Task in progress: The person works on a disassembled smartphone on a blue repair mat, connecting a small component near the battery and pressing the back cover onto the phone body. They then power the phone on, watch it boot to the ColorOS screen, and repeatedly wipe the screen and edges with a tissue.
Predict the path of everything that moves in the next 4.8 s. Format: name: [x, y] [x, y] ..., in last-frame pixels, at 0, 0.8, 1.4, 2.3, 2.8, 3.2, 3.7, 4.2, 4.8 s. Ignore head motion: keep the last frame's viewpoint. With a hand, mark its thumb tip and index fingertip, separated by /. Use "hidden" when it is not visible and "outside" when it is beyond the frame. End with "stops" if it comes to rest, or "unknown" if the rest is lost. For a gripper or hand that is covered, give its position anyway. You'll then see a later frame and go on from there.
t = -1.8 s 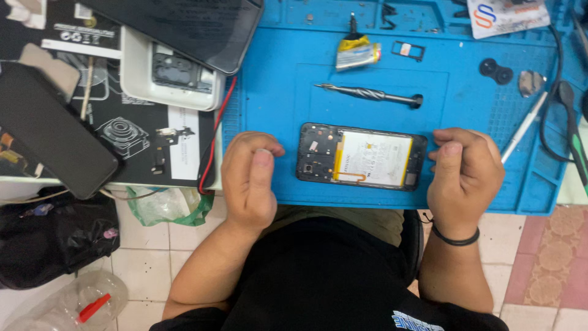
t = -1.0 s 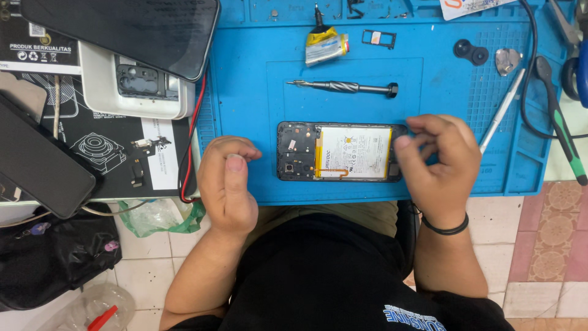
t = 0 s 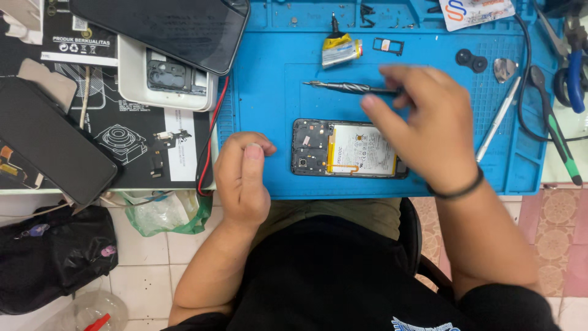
yellow glue tube with black nozzle: [340, 50] [328, 32] [441, 71] [402, 133] [406, 143] [387, 150] [354, 178] [344, 177] [379, 205]
opened smartphone with exposed battery: [350, 149] [350, 149] [360, 151] stops
left hand: [253, 148]/[265, 148] [278, 186]/[281, 164] [303, 199]/[300, 178] [262, 175]/[274, 158] [261, 178]/[275, 160] [320, 211]/[310, 194] [339, 191]/[343, 182] [332, 188]/[341, 189] [357, 221]/[359, 212]
right hand: [368, 105]/[383, 74] [319, 45]/[338, 26] [438, 68]/[446, 48] [393, 145]/[398, 118] [405, 141]/[387, 120] [389, 152]/[388, 133] [362, 188]/[358, 180] [354, 194]/[357, 163] [376, 237]/[377, 181]

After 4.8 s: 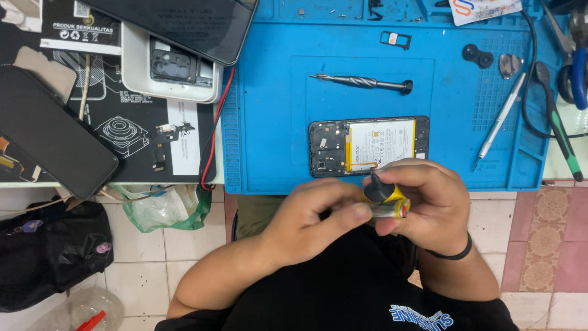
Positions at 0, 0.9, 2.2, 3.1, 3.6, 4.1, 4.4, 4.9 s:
yellow glue tube with black nozzle: [387, 200] [362, 154] [349, 135] [348, 133] [349, 129] [361, 127] [369, 125] [381, 124]
left hand: [365, 215]/[366, 206] [292, 158]/[278, 148] [286, 156]/[270, 151] stops
right hand: [385, 232]/[385, 175] [370, 172]/[362, 138] [350, 142]/[342, 124] [348, 138]/[342, 122] [350, 134]/[346, 117] [363, 129]/[359, 114] [371, 125]/[365, 112] [385, 122]/[378, 114]

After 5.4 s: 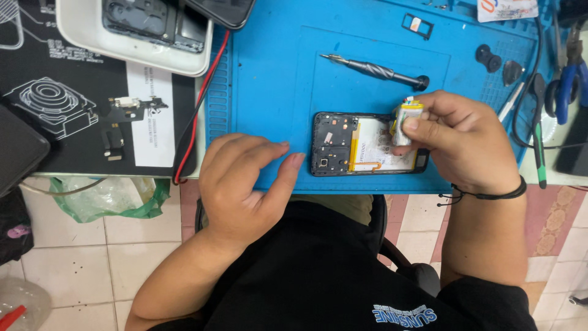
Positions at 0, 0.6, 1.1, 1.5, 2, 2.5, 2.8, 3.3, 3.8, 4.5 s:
yellow glue tube with black nozzle: [406, 122] [422, 124] [436, 125] [449, 125] [461, 125] [464, 132] [462, 140] [458, 154] [452, 169] [444, 184]
right hand: [411, 123]/[401, 112] [429, 123]/[419, 113] [443, 123]/[433, 116] [457, 123]/[448, 117] [468, 124]/[460, 118] [472, 130]/[464, 123] [470, 138]/[461, 131] [464, 153]/[457, 143] [457, 170]/[450, 158] [451, 185]/[442, 172]

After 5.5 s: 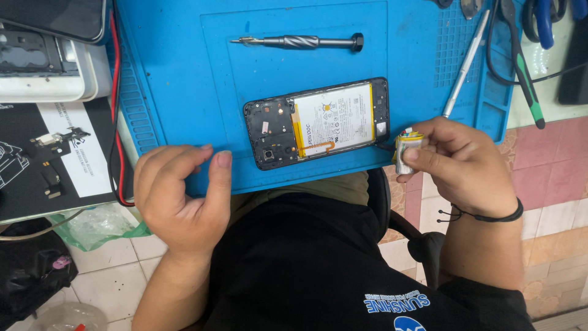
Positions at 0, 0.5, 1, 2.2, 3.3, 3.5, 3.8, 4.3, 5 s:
yellow glue tube with black nozzle: [407, 152] [394, 154] [380, 157] [338, 173] [315, 175] [310, 175] [302, 174] [416, 180] [286, 211]
left hand: [225, 151]/[209, 155] [225, 152]/[208, 154] [226, 153]/[208, 156] [227, 156]/[208, 159] [226, 160]/[206, 159] [225, 161]/[205, 159] [225, 161]/[205, 160] [225, 160]/[205, 158] [296, 258]/[272, 173]
right hand: [411, 153]/[404, 137] [397, 154]/[390, 141] [383, 159]/[377, 141] [341, 180]/[339, 155] [316, 182]/[314, 158] [310, 182]/[308, 160] [303, 182]/[303, 159] [430, 198]/[409, 157] [298, 223]/[303, 181]

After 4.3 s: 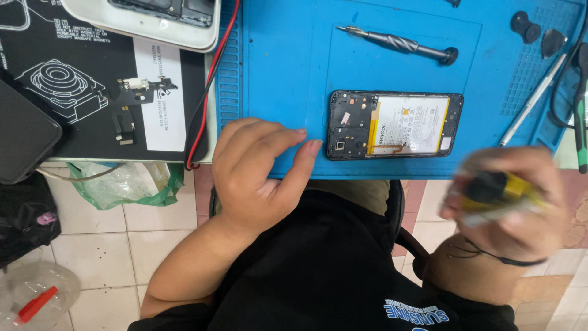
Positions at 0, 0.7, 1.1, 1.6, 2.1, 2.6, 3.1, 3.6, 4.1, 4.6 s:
yellow glue tube with black nozzle: [498, 195] [372, 201] [276, 100] [264, 90] stops
black dual camera lens cover: [526, 27] [526, 27] [527, 25] [514, 31] [438, 157] [395, 175] [389, 190] [395, 137] [361, 144] [359, 146]
left hand: [313, 140]/[299, 135] [376, 248]/[368, 162] [302, 126]/[270, 65] [299, 113]/[253, 59] [381, 205]/[375, 176] [397, 201]/[400, 166] [388, 209]/[393, 178] [304, 160]/[286, 119] [326, 144]/[308, 95] [342, 141]/[318, 96]
right hand: [509, 214]/[491, 173] [378, 215]/[403, 175] [535, 57]/[555, 37] [527, 52]/[547, 40] [470, 162]/[476, 147] [414, 191]/[422, 158] [401, 204]/[411, 176] [408, 153]/[410, 125] [376, 162]/[372, 138] [366, 165]/[364, 139]

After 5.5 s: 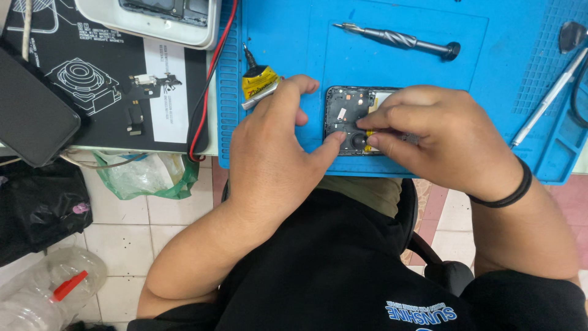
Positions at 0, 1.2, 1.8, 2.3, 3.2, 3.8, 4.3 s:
yellow glue tube with black nozzle: [260, 84] [260, 84] [260, 84] [260, 84] outside outside outside
left hand: [338, 137]/[312, 86] [338, 136]/[315, 87] [335, 132]/[311, 89] [291, 137]/[267, 129] [200, 154]/[176, 152] [209, 157]/[192, 114] [256, 185]/[248, 151]
right hand: [371, 145]/[364, 126] [368, 141]/[371, 129] [363, 140]/[368, 130] [404, 99]/[409, 85] [332, 18]/outside [438, 49]/[457, 48] outside

